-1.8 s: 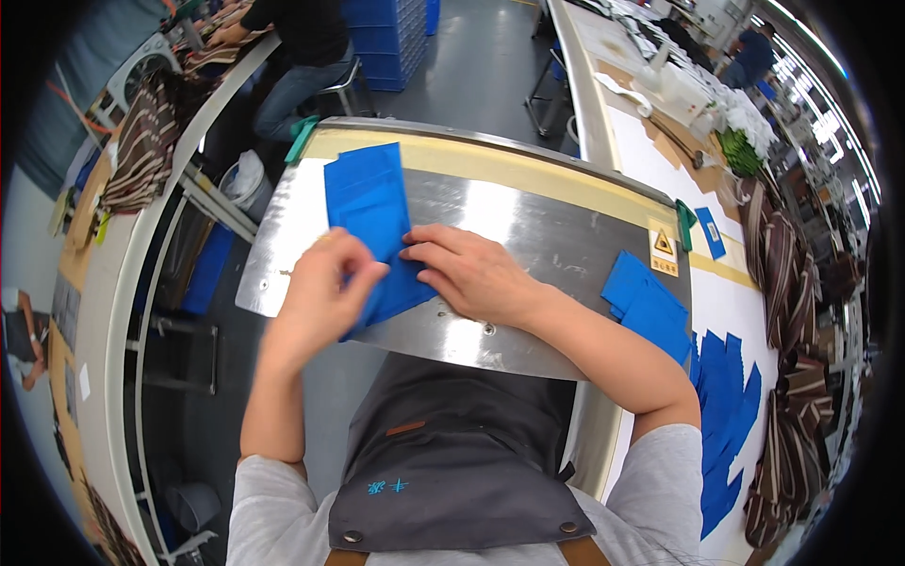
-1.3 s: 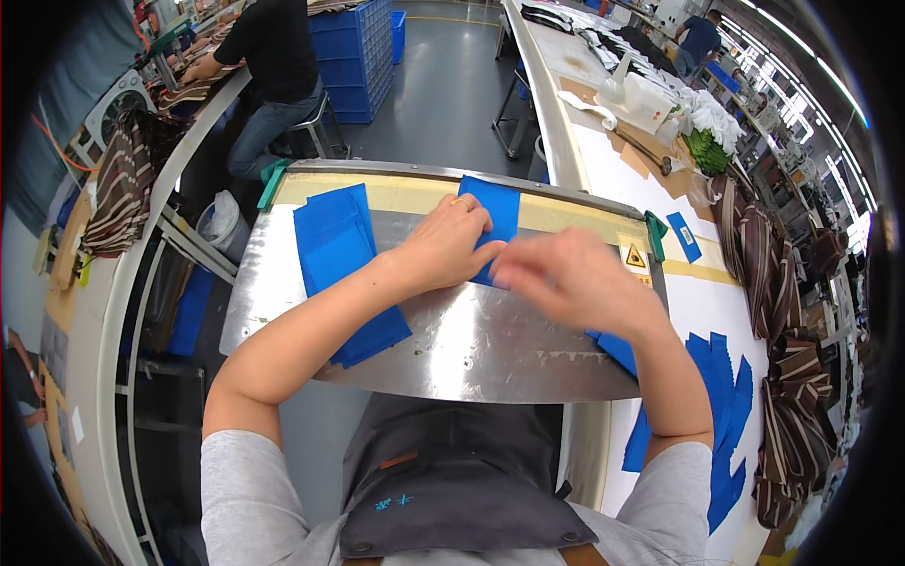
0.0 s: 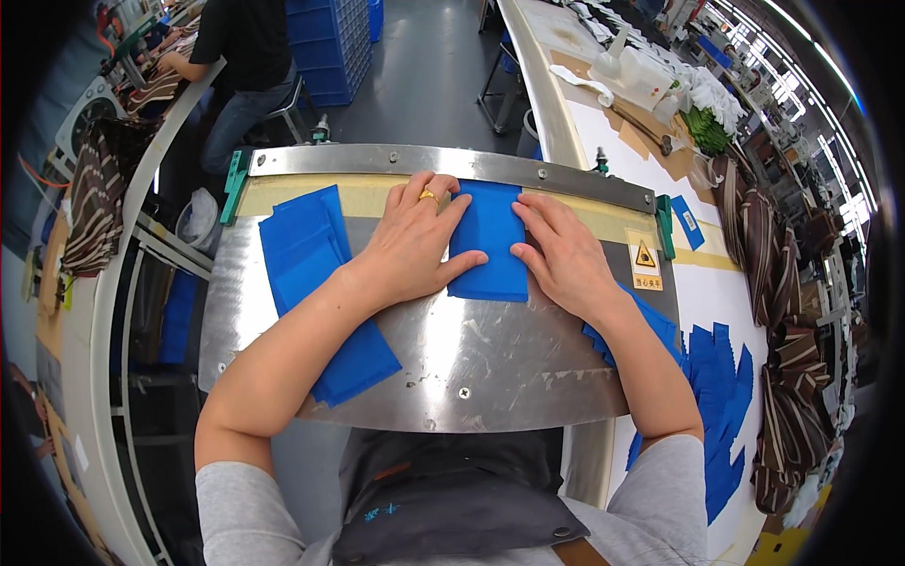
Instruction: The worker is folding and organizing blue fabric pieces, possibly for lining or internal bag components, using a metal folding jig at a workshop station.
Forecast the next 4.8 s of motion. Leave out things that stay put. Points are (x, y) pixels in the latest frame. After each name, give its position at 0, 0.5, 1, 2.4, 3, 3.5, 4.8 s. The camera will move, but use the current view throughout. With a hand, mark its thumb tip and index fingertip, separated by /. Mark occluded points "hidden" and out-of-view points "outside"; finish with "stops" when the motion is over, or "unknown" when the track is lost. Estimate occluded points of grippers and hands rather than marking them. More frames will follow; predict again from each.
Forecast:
blue fabric piece: (489, 241) (484, 249) (496, 237) (499, 234) (495, 246) (511, 211) (496, 206)
left hand: (478, 258)/(460, 199) (468, 258)/(485, 238) (482, 256)/(476, 204) (478, 254)/(453, 213) (487, 293)/(470, 231) (497, 281)/(478, 200) (440, 190)/(415, 168)
right hand: (515, 250)/(521, 208) (521, 249)/(519, 235) (524, 248)/(524, 210) (515, 271)/(513, 238) (521, 293)/(512, 262) (552, 245)/(548, 211) (540, 230)/(542, 225)

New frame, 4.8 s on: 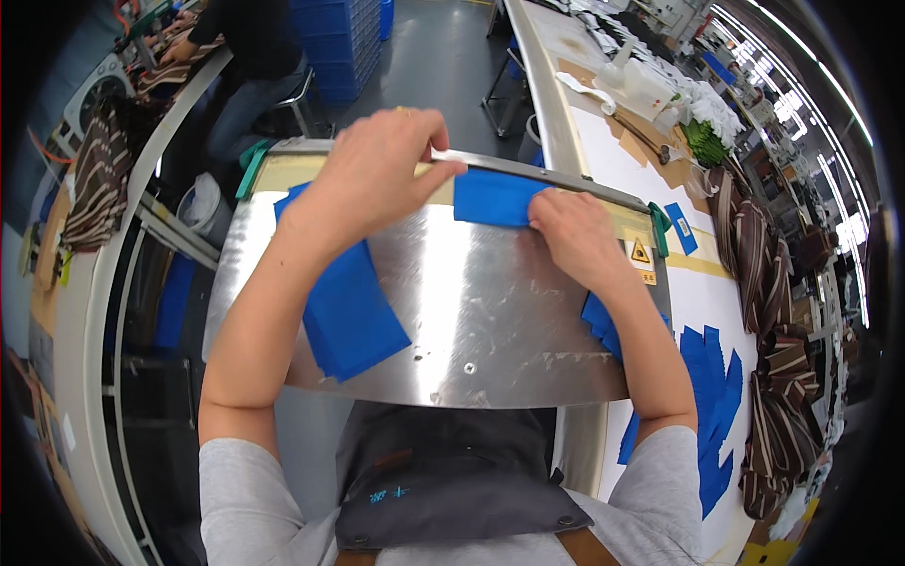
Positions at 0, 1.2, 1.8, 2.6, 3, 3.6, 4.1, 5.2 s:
blue fabric piece: (502, 200) hidden (604, 328) stops
blue fabric piece: (351, 304) (470, 245) (497, 231) (497, 238) (492, 221) (504, 224) (505, 226) (507, 202)
left hand: (456, 176)/(433, 156) (494, 236)/(477, 216) (483, 244)/(478, 196) (481, 246)/(476, 199) (484, 255)/(505, 253) (477, 227)/(478, 192) (473, 225)/(476, 193) (475, 229)/(470, 191)
right hand: (542, 223)/(545, 218) (468, 371)/(458, 340) (526, 244)/(530, 207) (520, 242)/(527, 208) (518, 244)/(516, 209) (517, 245)/(530, 199) (513, 246)/(528, 200) (533, 243)/(544, 202)

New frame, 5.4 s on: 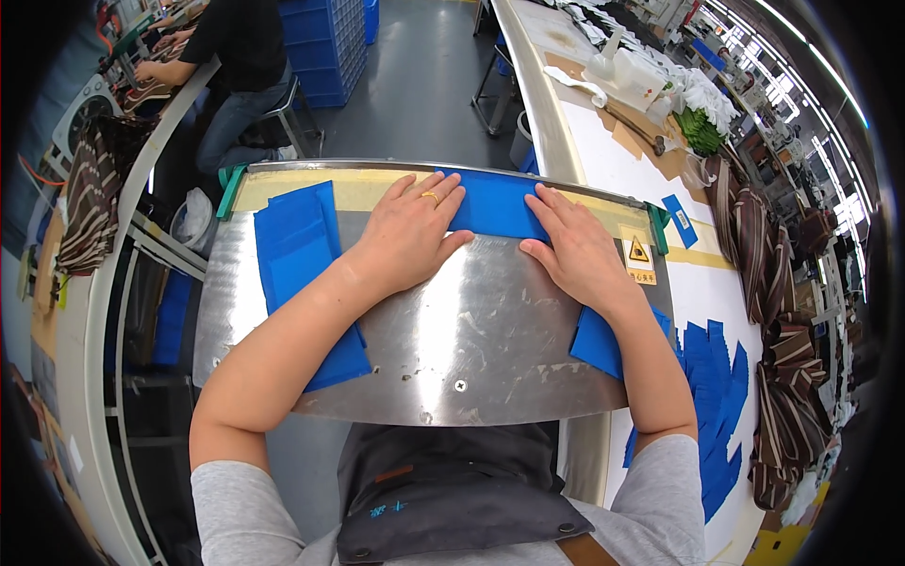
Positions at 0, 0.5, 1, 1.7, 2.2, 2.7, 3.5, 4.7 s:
blue fabric piece: (495, 204) (495, 208) (529, 230) hidden hidden (598, 357) stops
blue fabric piece: hidden hidden (308, 332) (313, 320) (151, 347) (510, 236) (482, 228) (489, 235)
left hand: (465, 235)/(456, 190) (463, 239)/(452, 191) (371, 202)/(328, 199) (336, 293)/(309, 305) (115, 221)/(142, 229) (497, 242)/(487, 215) (475, 252)/(463, 202) (477, 256)/(466, 197)
right hand: (522, 245)/(535, 198) (521, 244)/(535, 201) (596, 241)/(602, 234) (384, 359)/(366, 325) (357, 371)/(325, 316) (504, 246)/(516, 216) (497, 259)/(507, 209) (500, 248)/(520, 199)

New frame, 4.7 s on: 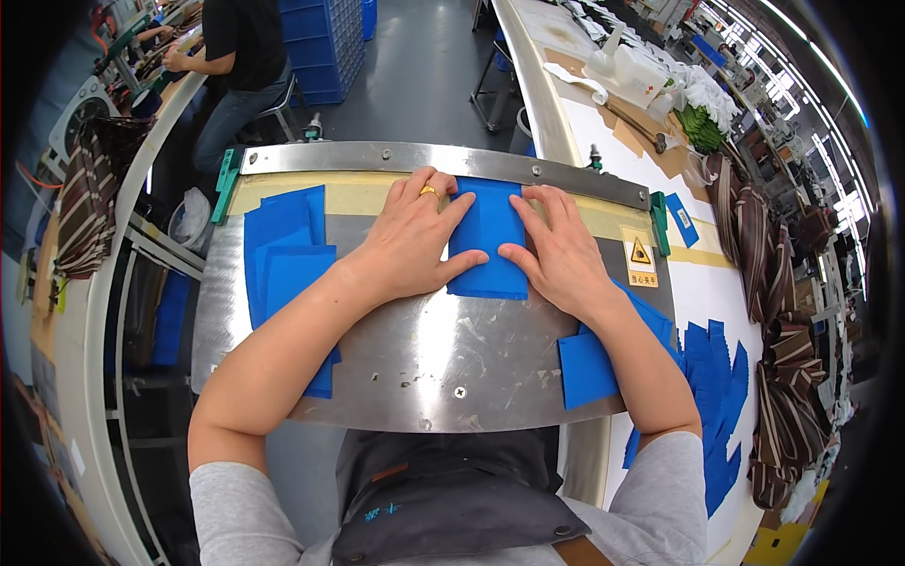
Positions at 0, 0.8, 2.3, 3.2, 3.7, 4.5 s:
blue fabric piece: (489, 238) (473, 250) (505, 235) (507, 208) (503, 206) (492, 204)
left hand: (477, 259)/(466, 198) (465, 264)/(485, 268) (472, 243)/(470, 197) (481, 245)/(471, 198) (463, 231)/(455, 186) (428, 166)/(414, 167)
right hand: (500, 251)/(520, 200) (517, 245)/(514, 220) (518, 243)/(529, 200) (541, 234)/(545, 206) (529, 245)/(539, 205) (539, 229)/(543, 217)

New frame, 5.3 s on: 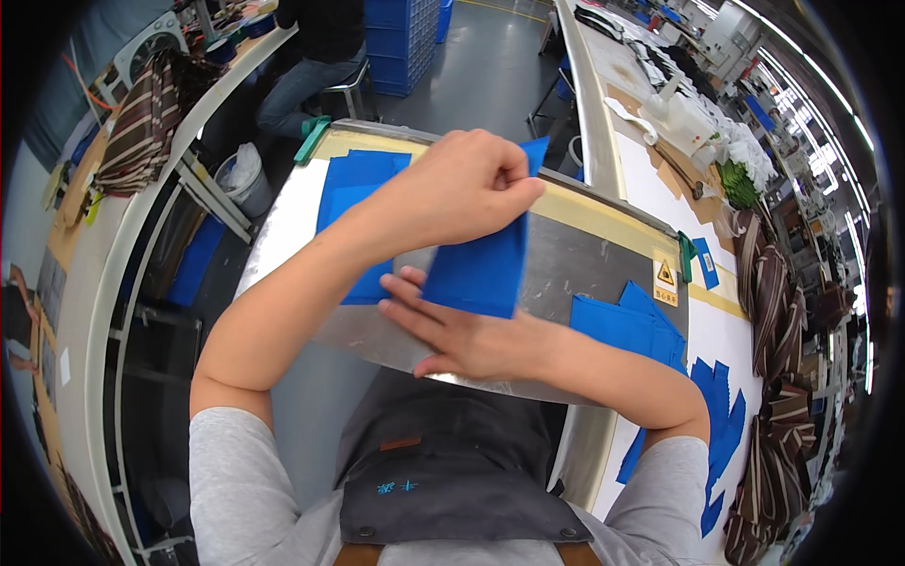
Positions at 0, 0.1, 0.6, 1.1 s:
blue fabric piece: (484, 255) (537, 246) (547, 239) (539, 231)
left hand: (537, 194)/(495, 209) (571, 203)/(536, 210) (521, 234)/(532, 207) (519, 228)/(521, 192)
right hand: (423, 366)/(403, 315) (426, 378)/(412, 336) (569, 254)/(577, 220) (565, 245)/(569, 212)

